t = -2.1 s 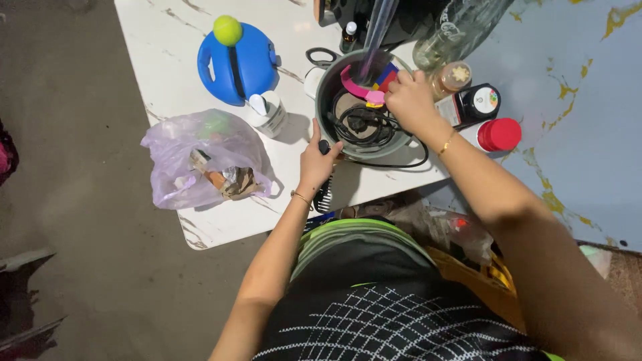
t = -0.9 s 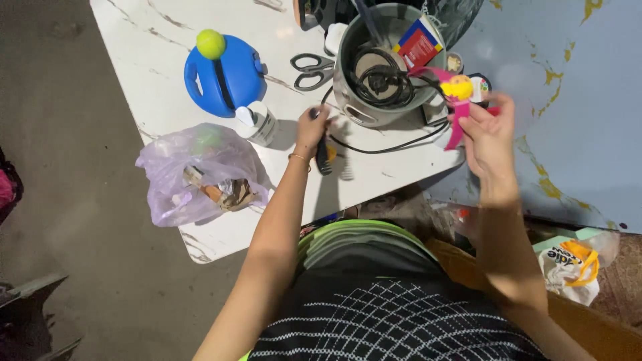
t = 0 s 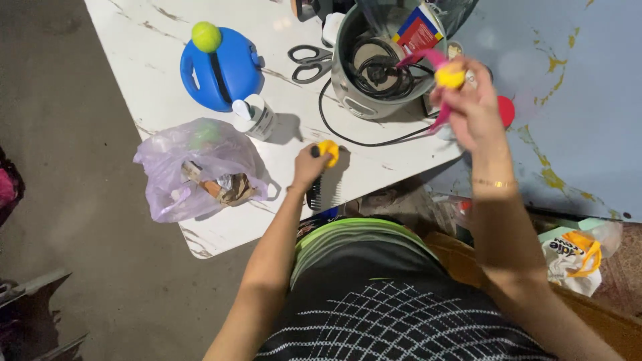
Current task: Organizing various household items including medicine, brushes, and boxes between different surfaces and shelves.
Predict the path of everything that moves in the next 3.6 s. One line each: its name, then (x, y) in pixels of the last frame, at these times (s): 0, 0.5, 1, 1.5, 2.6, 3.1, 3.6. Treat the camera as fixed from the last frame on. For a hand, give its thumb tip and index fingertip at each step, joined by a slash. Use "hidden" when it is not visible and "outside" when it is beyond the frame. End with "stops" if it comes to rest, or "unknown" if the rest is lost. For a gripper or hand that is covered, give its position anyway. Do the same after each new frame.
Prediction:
pink headband with doll figure: (446, 75) (402, 39) (384, 50) stops
round yellow plastic toy: (327, 152) (305, 129) (387, 63) (404, 51) stops
black combs: (314, 186) (298, 174) (361, 123) (309, 174) (230, 204) (254, 191) (277, 200)
grey-handled scissors: (313, 63) (313, 63) (313, 63) (313, 63) (291, 63) (313, 59) outside
left hand: (330, 154)/(325, 150) (307, 130)/(306, 129) (392, 79)/(371, 56) (330, 138)/(310, 115) (249, 195)/(243, 182) (285, 170)/(286, 156) (307, 175)/(306, 161)
right hand: (446, 94)/(460, 56) (394, 31)/(410, 14) (395, 66)/(389, 46) (415, 26)/(416, 4) (289, 82)/(285, 74) (353, 60)/(351, 44) outside

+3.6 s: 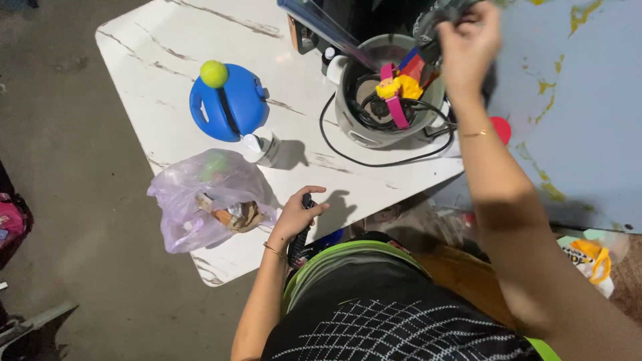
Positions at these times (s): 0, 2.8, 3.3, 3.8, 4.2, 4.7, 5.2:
black combs: (300, 233) (284, 232) (284, 236) (215, 265) (159, 292) (161, 288) (180, 256)
grey-handled scissors: (441, 28) (379, 44) stops
purple plastic bag of trash: (211, 201) (211, 201) (211, 201) (211, 201) (211, 201) (208, 192) (204, 190)
left hand: (328, 206)/(325, 193) (306, 208)/(306, 197) (307, 216)/(306, 202) (215, 224)/(208, 212) (138, 255)/(125, 251) (149, 250)/(142, 245) (160, 220)/(162, 215)
right hand: (442, 26)/(466, 8) outside outside outside (257, 150)/(260, 148) (218, 211)/(217, 211) (196, 233)/(192, 230)

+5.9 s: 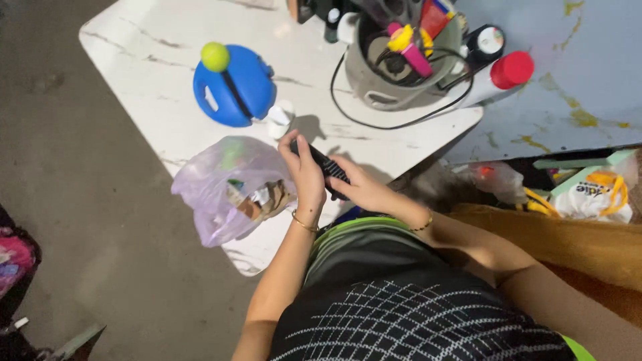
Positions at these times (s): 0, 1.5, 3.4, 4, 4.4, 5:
black combs: (325, 167) outside outside outside outside outside
left hand: (298, 140)/(295, 135) outside outside outside outside outside
right hand: (328, 181)/(324, 163) outside (152, 140)/(143, 137) outside outside outside

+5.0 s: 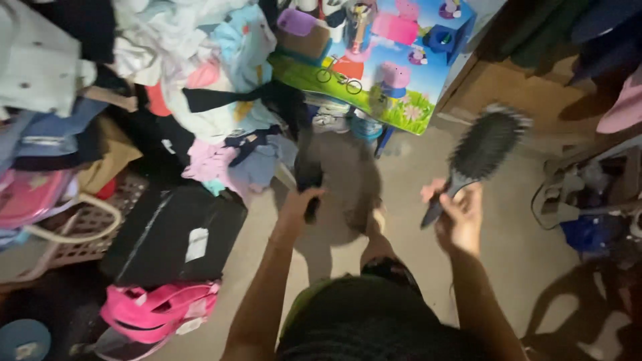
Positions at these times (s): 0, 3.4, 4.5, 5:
black combs: (310, 180) outside hidden hidden
left hand: (319, 196)/(316, 201) outside unknown
right hand: (448, 196)/(458, 180) outside unknown

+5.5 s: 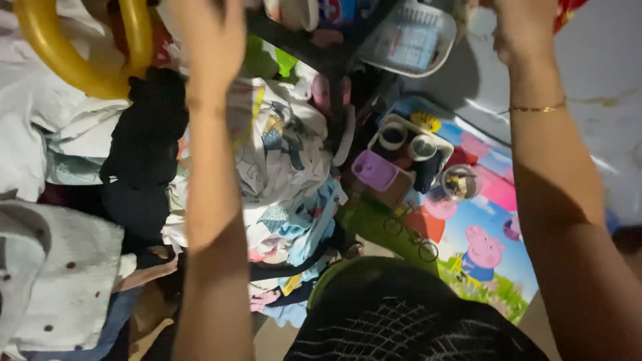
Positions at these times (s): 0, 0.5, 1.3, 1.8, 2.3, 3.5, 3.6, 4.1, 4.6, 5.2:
left hand: outside (360, 149)/(359, 136) (442, 166)/(445, 159) outside outside outside outside outside outside unknown
right hand: outside/(483, 5) (411, 41)/(412, 30) (444, 159)/(460, 137) outside outside outside outside unknown

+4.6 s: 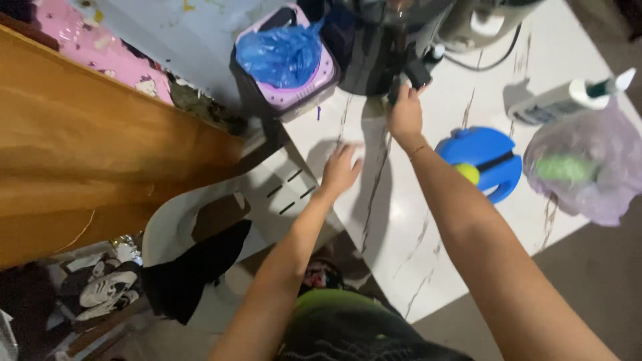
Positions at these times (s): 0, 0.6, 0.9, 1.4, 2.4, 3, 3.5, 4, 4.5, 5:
small green medicine box: (391, 97) (362, 122) (341, 125) (334, 135) (344, 150) (358, 142) (363, 143) (377, 155) (356, 170) (374, 174)
dark medicine bottle with white cap: (432, 57) (432, 57) (432, 57) (432, 57) (432, 57) (437, 54) (460, 99) (396, 150) (376, 166) (393, 166)
left hand: (360, 164)/(359, 147) (353, 136)/(347, 106) (347, 137)/(336, 107) (337, 147)/(323, 120) (347, 163)/(334, 124) (363, 148)/(373, 121) (375, 147)/(381, 116) (382, 167)/(380, 119) (369, 188)/(335, 128) (381, 194)/(347, 123)
right hand: (387, 106)/(399, 89) (375, 109)/(379, 97) (349, 129)/(348, 107) (337, 144)/(336, 121) (354, 151)/(351, 135) (449, 60)/(438, 41) (472, 99)/(481, 92) (427, 166)/(435, 153) (391, 181)/(385, 170) (395, 181)/(399, 169)

